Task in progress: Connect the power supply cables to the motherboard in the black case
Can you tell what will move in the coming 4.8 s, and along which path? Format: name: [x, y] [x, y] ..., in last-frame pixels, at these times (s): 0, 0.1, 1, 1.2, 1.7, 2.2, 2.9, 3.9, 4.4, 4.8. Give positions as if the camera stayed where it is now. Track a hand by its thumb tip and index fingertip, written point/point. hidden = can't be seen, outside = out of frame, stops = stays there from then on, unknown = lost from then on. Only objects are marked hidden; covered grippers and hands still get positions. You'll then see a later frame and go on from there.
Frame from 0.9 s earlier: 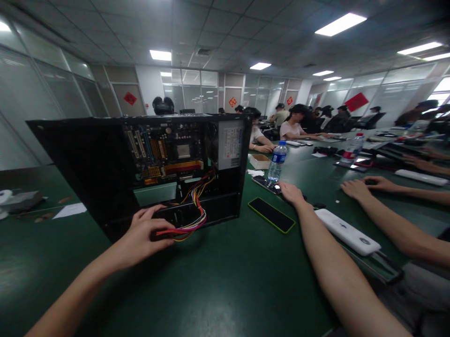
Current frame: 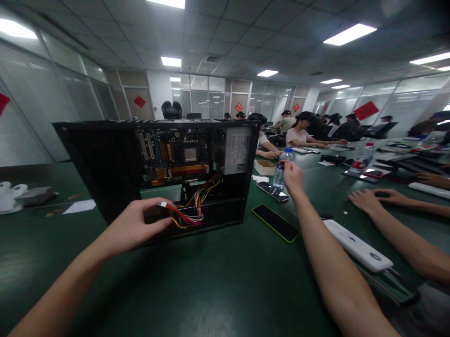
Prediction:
multicolored power cable bundle: [187, 216] [186, 211] [200, 207] [204, 204] [197, 188] [196, 196] stops
left hand: [175, 219]/[178, 210] [174, 207]/[177, 198] [191, 200]/[197, 175] [194, 198]/[196, 171] [193, 173]/[194, 167] [183, 183]/[183, 191] [183, 178]/[185, 187] [187, 187]/[185, 191] stops

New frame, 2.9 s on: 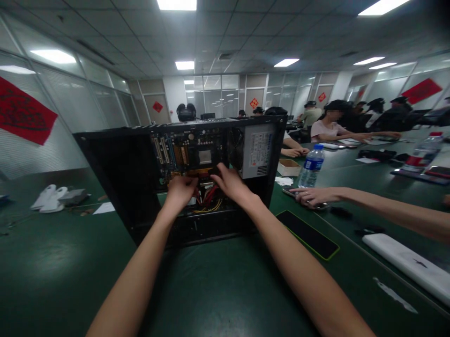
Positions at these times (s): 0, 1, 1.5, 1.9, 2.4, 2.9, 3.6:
left hand: [198, 180]/[200, 190] [202, 190]/[200, 194] [202, 189]/[199, 193] [203, 187]/[200, 191] [202, 191]/[202, 197] [204, 189]/[202, 195] [201, 185]/[199, 188]
right hand: [211, 178]/[213, 175] [210, 188]/[215, 188] [210, 187]/[214, 188] [210, 186]/[212, 189] [210, 187]/[210, 186] [208, 185]/[208, 185] [215, 187]/[212, 192]

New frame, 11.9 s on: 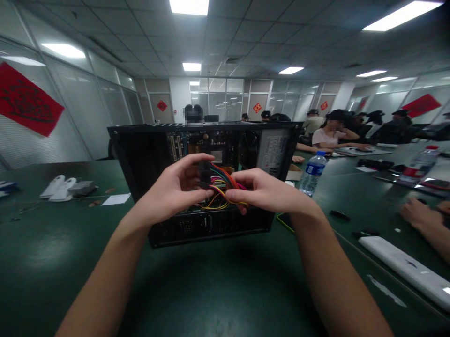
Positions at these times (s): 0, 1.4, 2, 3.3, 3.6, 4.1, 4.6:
multicolored power cable bundle: [223, 184] [222, 198] [210, 191] [218, 198] stops
left hand: [217, 195]/[215, 162] [212, 188]/[218, 161] [205, 175]/[210, 173] [212, 189]/[211, 194] [210, 187]/[209, 191] stops
right hand: [222, 198]/[224, 198] [211, 178]/[206, 164] [201, 159]/[209, 148] [216, 185]/[221, 184] stops

